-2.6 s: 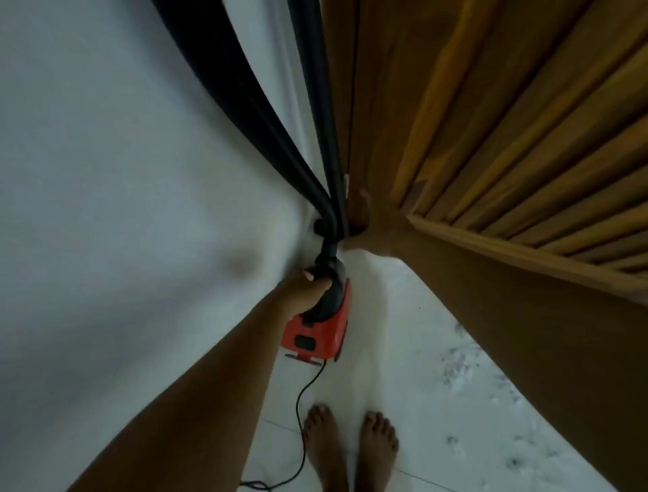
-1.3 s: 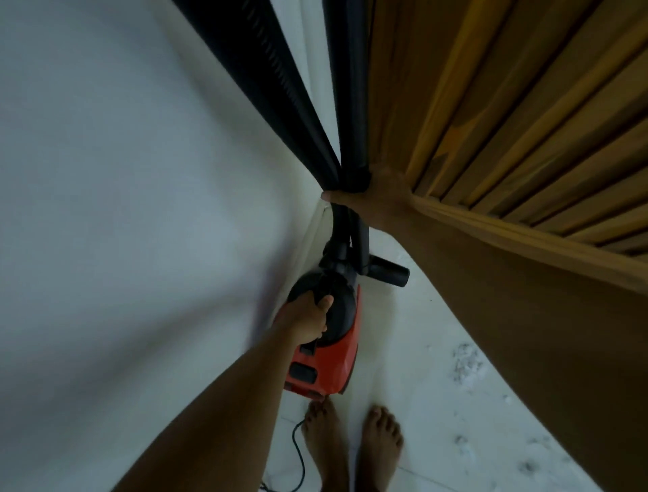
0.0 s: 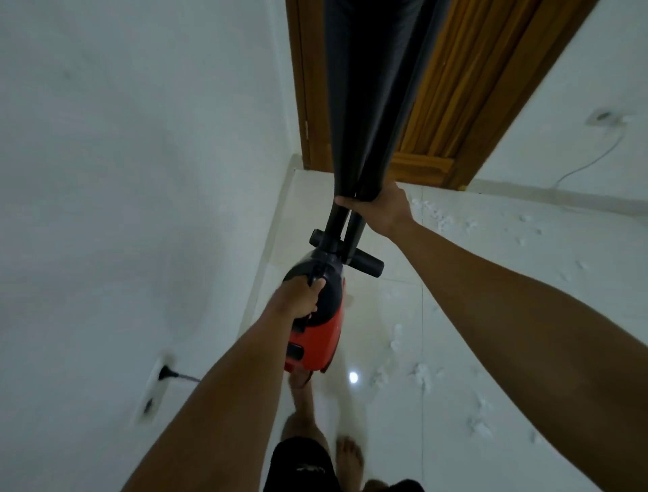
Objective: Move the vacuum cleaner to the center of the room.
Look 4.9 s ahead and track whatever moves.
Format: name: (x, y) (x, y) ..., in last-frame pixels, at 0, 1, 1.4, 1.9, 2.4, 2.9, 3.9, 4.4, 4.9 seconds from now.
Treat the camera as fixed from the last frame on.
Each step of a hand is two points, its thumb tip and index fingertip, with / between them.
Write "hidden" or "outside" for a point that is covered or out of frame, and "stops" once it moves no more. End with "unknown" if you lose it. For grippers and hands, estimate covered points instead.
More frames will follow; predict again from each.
red and black vacuum cleaner canister: (315, 320) outside outside outside outside outside outside stops
black vacuum wand with hose and floor nozzle: (370, 188) outside outside outside (384, 478) (388, 483) outside outside outside
left hand: (323, 277)/(318, 300) outside outside outside outside outside outside outside outside
right hand: (338, 199)/(360, 189) outside outside outside outside/(378, 473) outside/(385, 478) outside/(396, 490) outside outside

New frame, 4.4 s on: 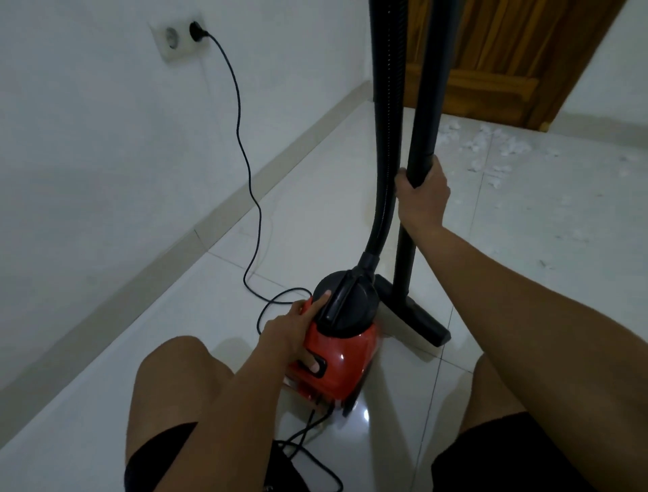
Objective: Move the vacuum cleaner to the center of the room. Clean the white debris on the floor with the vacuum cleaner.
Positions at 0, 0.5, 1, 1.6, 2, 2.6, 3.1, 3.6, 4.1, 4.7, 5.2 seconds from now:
black vacuum wand with hose and floor nozzle: (419, 162) (428, 112) (451, 4) hidden hidden outside outside outside outside outside outside
left hand: (312, 372)/(329, 291) (443, 73)/(428, 31) (470, 16)/(443, 22) outside outside outside outside outside outside outside outside/(425, 12)
right hand: (404, 171)/(410, 166) (402, 172)/(407, 170) outside unknown

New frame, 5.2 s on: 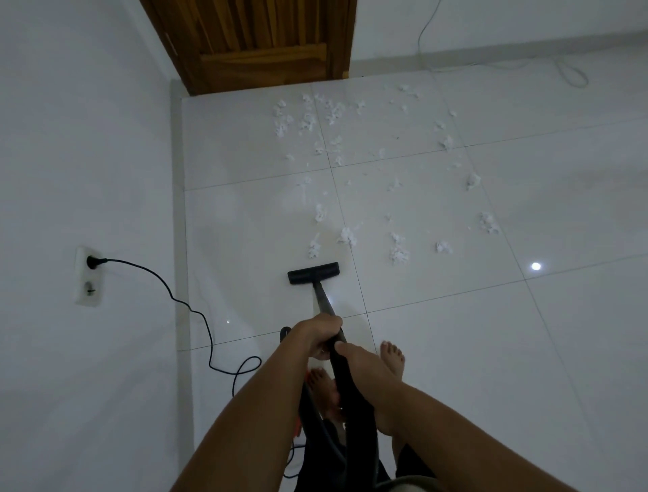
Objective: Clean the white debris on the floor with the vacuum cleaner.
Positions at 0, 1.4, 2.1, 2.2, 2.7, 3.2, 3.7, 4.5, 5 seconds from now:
black vacuum wand with hose and floor nozzle: (326, 309) (321, 295) (324, 299) (326, 294) (341, 269) (350, 256) (368, 244) (355, 227) (343, 210)
left hand: (339, 327)/(341, 337) (327, 318)/(329, 319) (333, 317)/(332, 319) (333, 311)/(332, 313) (347, 286)/(340, 288) (355, 272)/(346, 272) (373, 264)/(373, 268) (363, 246)/(344, 243) (351, 228)/(336, 226)
right hand: (339, 349)/(325, 375) (331, 326)/(314, 339) (333, 333)/(326, 343) (336, 327)/(329, 335) (353, 303)/(349, 317) (366, 289)/(359, 302) (391, 265)/(383, 277) (374, 248)/(365, 255) (359, 229)/(351, 237)

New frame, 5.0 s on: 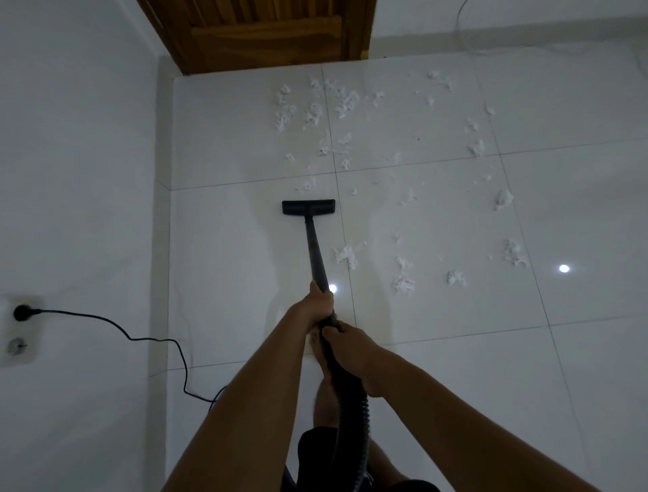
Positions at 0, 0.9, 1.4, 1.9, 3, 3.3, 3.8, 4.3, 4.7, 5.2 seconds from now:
black vacuum wand with hose and floor nozzle: (320, 278) (296, 237) (294, 215) (299, 203) (285, 169) (267, 148) (251, 121) (248, 110) (244, 103) (237, 94)
left hand: (331, 295)/(317, 283) (306, 252)/(302, 252) (302, 232)/(301, 236) (309, 221)/(305, 224) (292, 190)/(292, 198) (276, 170)/(273, 173) (263, 146)/(259, 148) (259, 131)/(253, 132) (254, 122)/(249, 123) (249, 117)/(244, 120)
right hand: (329, 328)/(321, 330) (298, 271)/(293, 280) (291, 247)/(285, 254) (303, 235)/(298, 245) (282, 191)/(275, 204) (263, 165)/(256, 175) (247, 138)/(245, 145) (238, 132)/(237, 139) (234, 124)/(235, 131) (224, 111)/(220, 113)

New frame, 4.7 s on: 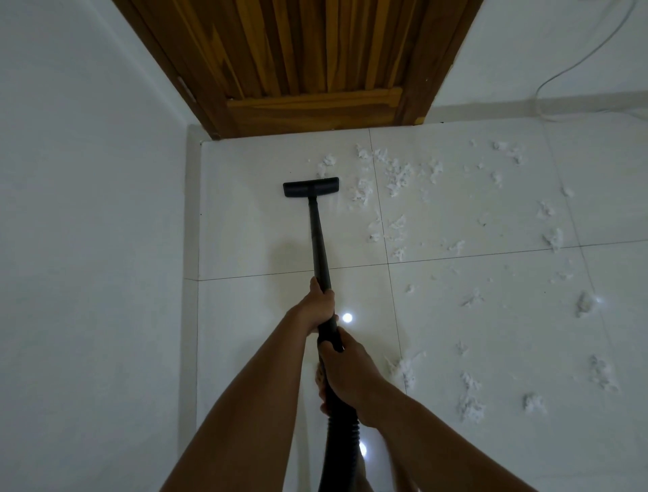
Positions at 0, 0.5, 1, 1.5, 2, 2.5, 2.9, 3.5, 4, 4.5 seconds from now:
black vacuum wand with hose and floor nozzle: (322, 276) (317, 274) (306, 282) (303, 259) (313, 230) (316, 219) (314, 211) (313, 210) (316, 235) (316, 201)
left hand: (330, 291)/(318, 277) (326, 291)/(314, 279) (314, 295)/(315, 293) (310, 274)/(309, 273) (321, 249)/(312, 241) (325, 241)/(318, 232) (322, 231)/(314, 222) (320, 230)/(315, 223) (325, 249)/(322, 247) (323, 220)/(321, 218)
right hand: (324, 346)/(319, 338) (316, 346)/(307, 338) (297, 351)/(293, 338) (294, 322)/(290, 313) (313, 281)/(311, 276) (315, 274)/(314, 269) (312, 262)/(314, 254) (312, 271)/(311, 257) (315, 288)/(308, 282) (312, 246)/(306, 243)

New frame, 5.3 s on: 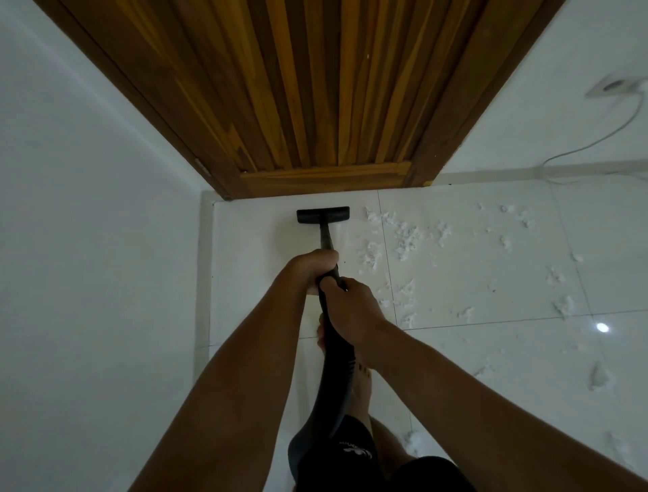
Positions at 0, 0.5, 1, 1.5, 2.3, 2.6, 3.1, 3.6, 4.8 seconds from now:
black vacuum wand with hose and floor nozzle: (329, 261) (321, 226) (319, 218) (317, 219) (336, 250) (342, 275) (345, 319) (344, 362) (343, 423)
left hand: (333, 263)/(335, 271) (326, 237)/(327, 245) (324, 233)/(331, 240) (323, 236)/(325, 247) (342, 262)/(344, 276) (342, 285)/(349, 299) (342, 313)/(350, 329) (342, 346)/(349, 371) (349, 428)/(353, 434)
right hand: (327, 284)/(320, 289) (313, 245)/(304, 252) (323, 241)/(309, 249) (320, 241)/(311, 242) (342, 282)/(334, 293) (349, 312)/(338, 325) (349, 359)/(337, 377) (349, 417)/(340, 428) outside

